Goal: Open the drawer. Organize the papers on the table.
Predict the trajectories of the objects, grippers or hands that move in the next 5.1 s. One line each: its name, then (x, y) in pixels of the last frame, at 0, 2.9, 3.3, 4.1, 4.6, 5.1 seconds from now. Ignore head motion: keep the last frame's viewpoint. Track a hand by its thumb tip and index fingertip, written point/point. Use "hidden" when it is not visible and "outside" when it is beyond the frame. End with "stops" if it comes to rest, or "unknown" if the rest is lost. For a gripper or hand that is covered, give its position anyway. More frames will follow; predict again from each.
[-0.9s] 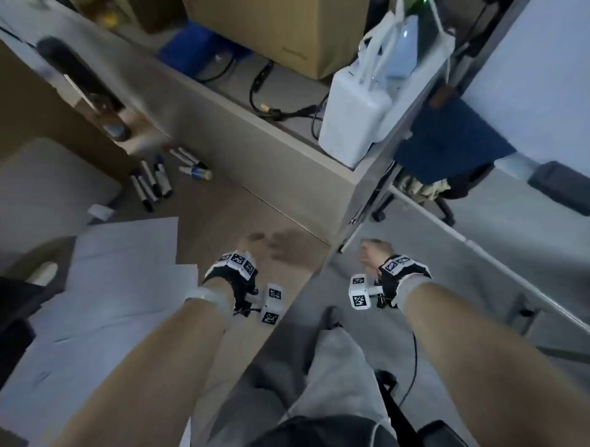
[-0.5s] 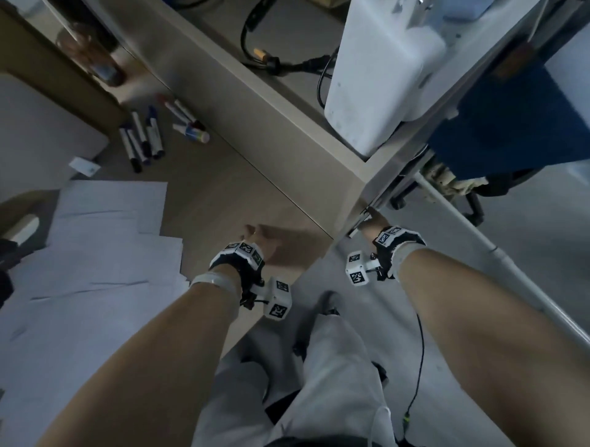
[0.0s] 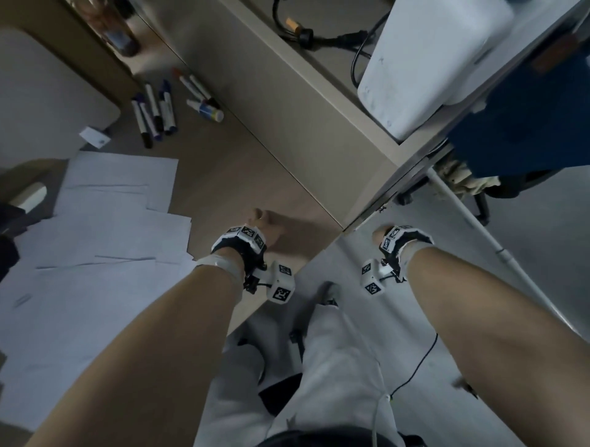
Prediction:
stack of white paper sheets: (92, 272) (82, 318) (87, 305) (54, 312) (32, 298) (37, 302)
left hand: (285, 232)/(265, 215) (66, 347)/(64, 367) (50, 316)/(32, 323) (36, 350)/(12, 356) (6, 350)/outside outside/(10, 353)
right hand: (374, 242)/(380, 236) (110, 300)/(135, 265) (100, 281)/(127, 252) (95, 284)/(97, 271) (83, 269)/(80, 263) (88, 276)/(88, 268)

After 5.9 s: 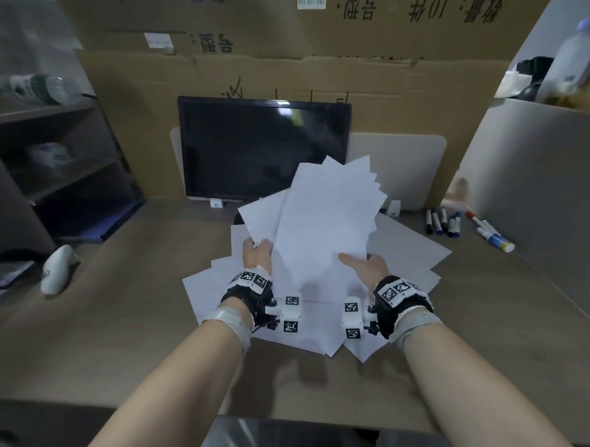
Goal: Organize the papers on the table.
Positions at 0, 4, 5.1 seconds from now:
stack of white paper sheets: (323, 226) (362, 242) (367, 214)
left hand: (266, 244)/(267, 242) (326, 258)/(317, 253) (320, 253)/(316, 249)
right hand: (338, 253)/(349, 261) (391, 260)/(390, 264) (379, 260)/(381, 261)

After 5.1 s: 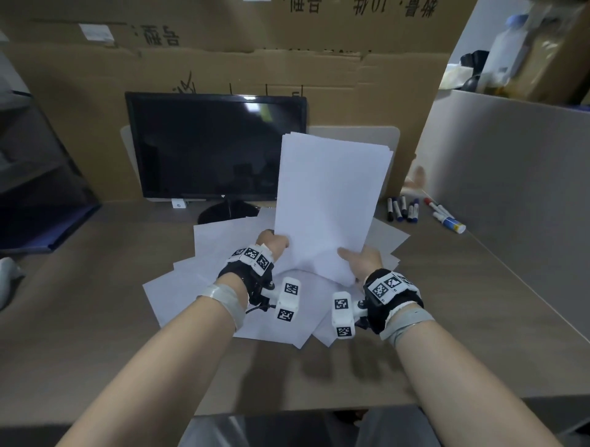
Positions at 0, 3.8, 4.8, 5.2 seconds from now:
stack of white paper sheets: (327, 205) (337, 243) (295, 244) (313, 238)
left hand: (283, 246)/(280, 242) (250, 261)/(237, 249) (275, 260)/(277, 263) (255, 243)/(249, 243)
right hand: (341, 249)/(343, 249) (367, 259)/(370, 262) (306, 249)/(310, 278) (340, 265)/(340, 255)

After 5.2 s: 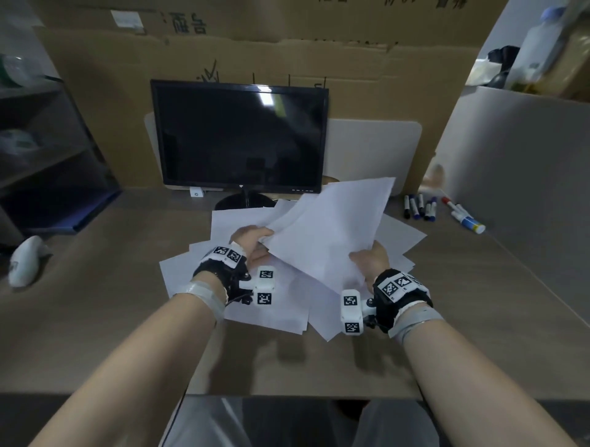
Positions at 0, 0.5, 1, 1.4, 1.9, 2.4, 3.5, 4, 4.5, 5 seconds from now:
stack of white paper sheets: (330, 230) (369, 222) (400, 187) (394, 218) (392, 217) (356, 234) (357, 240) (329, 251) (325, 253) (326, 254)
loose white paper sheet: (263, 295) (263, 295) (263, 295) (263, 295) (263, 295) (263, 290) (317, 294) hidden hidden hidden
left hand: (273, 233)/(267, 233) (309, 250)/(310, 242) (374, 202)/(353, 203) (370, 204)/(346, 205) (363, 241)/(352, 242) (256, 251)/(244, 241) (282, 248)/(274, 252) (284, 246)/(273, 248) (298, 249)/(284, 251) (297, 255)/(280, 252)
right hand: (356, 258)/(357, 249) (394, 258)/(398, 248) (422, 217)/(432, 215) (417, 230)/(430, 227) (398, 265)/(402, 262) (376, 263)/(372, 261) (370, 270)/(370, 267) (349, 261)/(367, 264) (344, 258)/(358, 264) (344, 254)/(357, 260)

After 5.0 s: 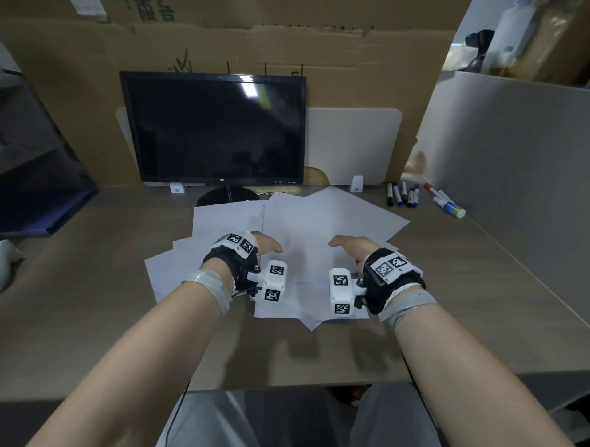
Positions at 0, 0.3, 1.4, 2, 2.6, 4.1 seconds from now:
stack of white paper sheets: (309, 244) (308, 240) (361, 131) (341, 195) (319, 191) (318, 226)
loose white paper sheet: hidden hidden (185, 274) (185, 274) (185, 274) (234, 279)
left hand: (280, 247)/(264, 244) (277, 249)/(262, 244) (319, 175)/(304, 163) (325, 176)/(296, 173) (301, 222)/(288, 227) (233, 245)/(219, 247)
right hand: (327, 243)/(341, 249) (330, 243)/(343, 247) (381, 205)/(385, 190) (371, 201)/(395, 184) (340, 239)/(343, 234) (361, 245)/(352, 246)

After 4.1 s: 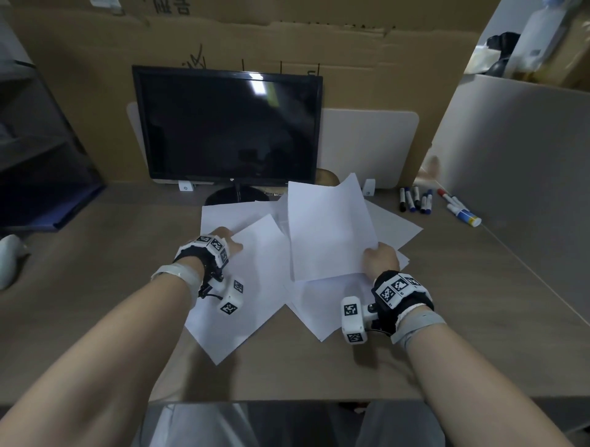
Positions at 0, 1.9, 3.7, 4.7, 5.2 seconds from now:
stack of white paper sheets: (329, 230) (350, 237) (333, 246) (337, 198) (323, 215)
loose white paper sheet: (244, 286) (359, 298) hidden hidden hidden
loose white paper sheet: hidden (207, 264) (207, 264) (207, 264) (222, 267)
left hand: (242, 248)/(227, 249) (310, 235)/(307, 243) (301, 205)/(296, 218) (320, 191)/(303, 189) (237, 242)/(216, 235)
right hand: (373, 253)/(364, 253) (374, 257)/(374, 260) (373, 254)/(370, 251) (364, 215)/(382, 204) (344, 234)/(340, 242)

